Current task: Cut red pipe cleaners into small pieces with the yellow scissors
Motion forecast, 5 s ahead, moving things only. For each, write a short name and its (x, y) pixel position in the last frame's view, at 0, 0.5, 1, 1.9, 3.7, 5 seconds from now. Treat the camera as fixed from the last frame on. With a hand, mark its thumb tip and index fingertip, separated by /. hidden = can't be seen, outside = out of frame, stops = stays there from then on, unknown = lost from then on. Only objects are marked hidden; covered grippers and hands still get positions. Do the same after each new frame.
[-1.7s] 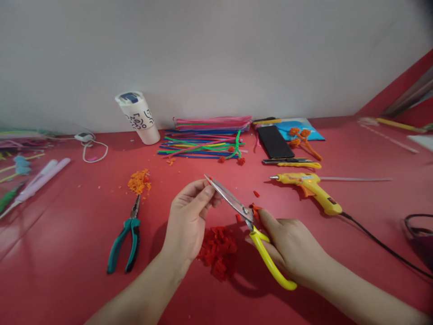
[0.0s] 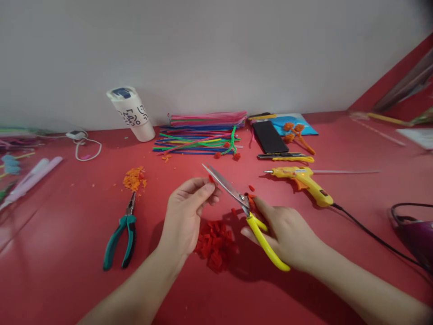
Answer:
small red pipe cleaner piece: (211, 179) (203, 173) (201, 173) (200, 172) (236, 200) (204, 176)
left hand: (213, 186)/(213, 185) (204, 181)/(207, 183) (203, 181)/(206, 182) (203, 180)/(205, 180) (239, 206)/(236, 209) (206, 183)/(207, 184)

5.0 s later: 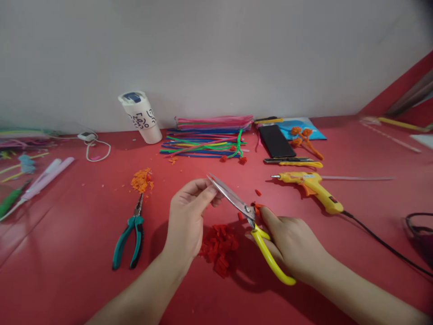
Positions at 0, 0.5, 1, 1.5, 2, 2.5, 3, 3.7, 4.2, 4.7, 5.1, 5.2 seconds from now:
yellow-handled scissors: (251, 218) (251, 218) (279, 197) (280, 195) (257, 214) (250, 219) (250, 218) (250, 218) (281, 191) (269, 183) hidden hidden
small red pipe cleaner piece: (213, 180) (213, 179) (245, 207) (258, 223) (222, 184) (213, 179) (212, 179) (211, 178) (251, 210) hidden hidden hidden
left hand: (216, 187)/(217, 188) (215, 186)/(216, 187) (244, 213)/(243, 217) (258, 226)/(258, 229) (224, 191)/(223, 190) (215, 187)/(218, 188) (213, 187)/(216, 188) (213, 186)/(215, 186) (251, 215)/(252, 217) (232, 201)/(233, 211) (217, 200)/(221, 199) (219, 201)/(223, 203)
right hand: (252, 227)/(259, 225) (252, 228)/(259, 226) (254, 213)/(257, 216) (256, 213)/(257, 221) (254, 227)/(258, 222) (251, 230)/(259, 226) (249, 231)/(258, 224) (249, 229)/(258, 228) (258, 209)/(257, 214) (271, 196)/(282, 202) unknown

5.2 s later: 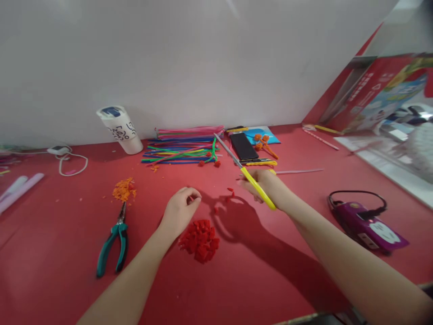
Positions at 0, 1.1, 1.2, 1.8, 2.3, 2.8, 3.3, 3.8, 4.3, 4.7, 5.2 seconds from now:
yellow-handled scissors: hidden (225, 202) (224, 202) (225, 199) (227, 197) (230, 198) (230, 206) (226, 214) stops
small red pipe cleaner piece: (215, 211) (219, 211) (218, 211) (221, 212) (221, 210) (222, 211) (195, 186) (189, 183) stops
left hand: (197, 200)/(201, 201) (219, 211)/(221, 214) (217, 212)/(220, 214) (218, 215)/(222, 215) (216, 210)/(220, 212) (217, 211)/(220, 213) (196, 188)/(196, 188) (189, 185)/(189, 186) stops

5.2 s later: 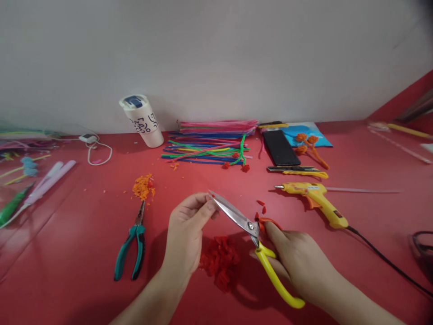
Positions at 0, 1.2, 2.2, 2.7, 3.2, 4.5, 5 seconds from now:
yellow-handled scissors: (256, 237) (273, 211) (250, 232) (250, 232) (250, 231) (267, 211) (257, 225)
small red pipe cleaner piece: (212, 196) (256, 236) (209, 198) (209, 195) (209, 194) (253, 236) (221, 200)
left hand: (214, 202)/(215, 203) (257, 236)/(258, 238) (212, 201)/(213, 200) (212, 199)/(212, 200) (211, 199)/(213, 201) (257, 239)/(258, 238) (225, 207)/(220, 207)
right hand: (256, 245)/(263, 239) (257, 227)/(261, 233) (252, 242)/(260, 233) (250, 244)/(258, 232) (250, 246)/(261, 238) (253, 231)/(258, 235) (255, 240)/(264, 236)

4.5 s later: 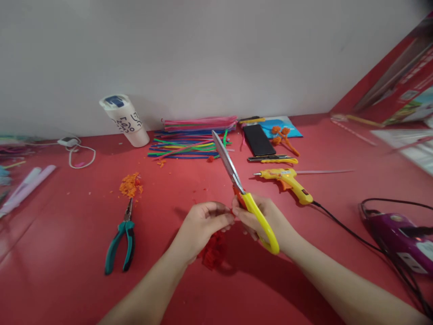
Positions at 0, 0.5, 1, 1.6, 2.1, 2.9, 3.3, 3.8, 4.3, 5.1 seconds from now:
yellow-handled scissors: (243, 193) (237, 208) (231, 217) (231, 215) (231, 215) (251, 185) (249, 191) (251, 189) (246, 195) (233, 216)
small red pipe cleaner piece: (232, 215) (202, 187) (191, 182) (191, 181) (190, 181) (218, 203) (231, 214) (230, 208) (228, 212) (195, 184)
left hand: (235, 216)/(236, 216) (205, 192)/(202, 193) (195, 188)/(195, 188) (194, 187)/(194, 185) (194, 187)/(194, 187) (232, 216)/(230, 219) (231, 216)/(231, 218) (229, 212)/(231, 215) (231, 213)/(230, 214) (198, 188)/(197, 186)
right hand: (232, 212)/(237, 214) (235, 220)/(243, 216) (232, 226)/(238, 218) (230, 226)/(238, 220) (231, 226)/(239, 221) (233, 199)/(243, 205) (233, 209)/(237, 212) (232, 205)/(235, 207) (231, 207)/(240, 211) (234, 223)/(240, 219)

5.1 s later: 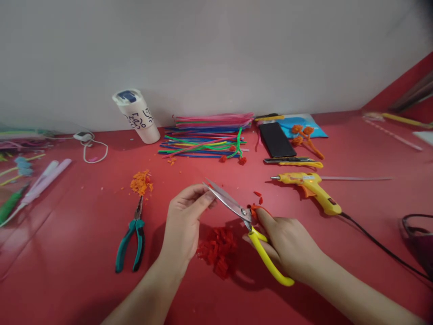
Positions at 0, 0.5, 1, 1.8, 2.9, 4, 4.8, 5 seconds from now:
yellow-handled scissors: (248, 222) (248, 221) (268, 200) (272, 194) (277, 190) (275, 182) (266, 185) (267, 186)
small red pipe cleaner piece: (210, 188) (207, 187) (228, 199) (246, 217) (253, 212) hidden hidden hidden
left hand: (214, 193)/(212, 190) (212, 192)/(211, 189) (229, 204)/(226, 206) (250, 224)/(247, 227) (239, 214)/(234, 232) (226, 207)/(221, 220) (235, 235)/(245, 243) (235, 241)/(243, 250)
right hand: (249, 231)/(256, 226) (247, 232)/(257, 227) (250, 212)/(255, 219) (248, 212)/(252, 217) (255, 209)/(259, 214) (266, 197)/(279, 204) stops

